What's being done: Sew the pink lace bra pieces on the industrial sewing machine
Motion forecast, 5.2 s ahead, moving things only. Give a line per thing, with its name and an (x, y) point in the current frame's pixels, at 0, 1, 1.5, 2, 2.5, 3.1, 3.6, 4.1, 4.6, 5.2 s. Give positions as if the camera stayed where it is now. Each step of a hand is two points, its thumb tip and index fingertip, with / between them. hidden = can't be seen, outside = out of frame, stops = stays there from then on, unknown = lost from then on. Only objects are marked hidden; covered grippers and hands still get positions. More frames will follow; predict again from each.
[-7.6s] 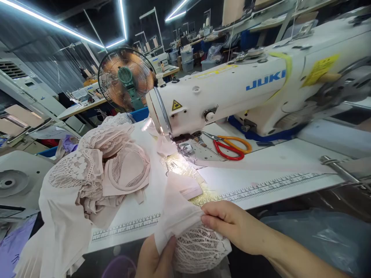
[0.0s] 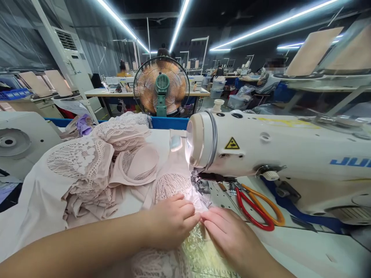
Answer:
pink lace bra piece: (173, 212) (172, 214) (172, 214) (175, 216) (175, 213) (178, 215) (178, 214) (179, 214) (181, 210) (180, 199)
left hand: (192, 230)/(198, 222) (184, 193)/(188, 194) (185, 186)/(187, 187) (188, 203)/(190, 205) (185, 189)/(183, 187) (180, 197)/(182, 196) (181, 195)/(183, 193) (182, 194)/(184, 191) (182, 199)/(179, 192) (165, 207)/(175, 170)
right hand: (213, 225)/(202, 224) (206, 216)/(194, 205) (214, 223)/(195, 205) (213, 233)/(199, 220) (192, 232)/(185, 234) (204, 225)/(193, 210) (203, 224)/(194, 209) (201, 219)/(194, 202) unknown

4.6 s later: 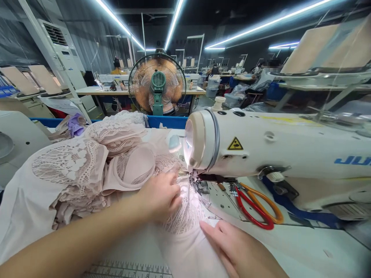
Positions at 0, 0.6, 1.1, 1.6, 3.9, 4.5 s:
pink lace bra piece: (181, 212) (178, 201) (180, 197) (181, 196) (179, 178) (174, 167)
left hand: (181, 202)/(177, 194) (164, 210)/(173, 171) (160, 184)/(172, 169) (183, 226)/(182, 198) (186, 213)/(195, 211) (183, 193)/(190, 191)

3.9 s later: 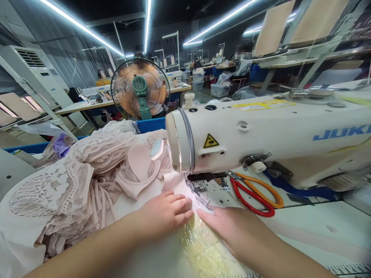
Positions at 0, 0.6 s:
pink lace bra piece: (173, 182) (166, 172)
left hand: (184, 219)/(194, 215) (179, 198)/(187, 193)
right hand: (222, 230)/(202, 217) (217, 224)/(195, 198)

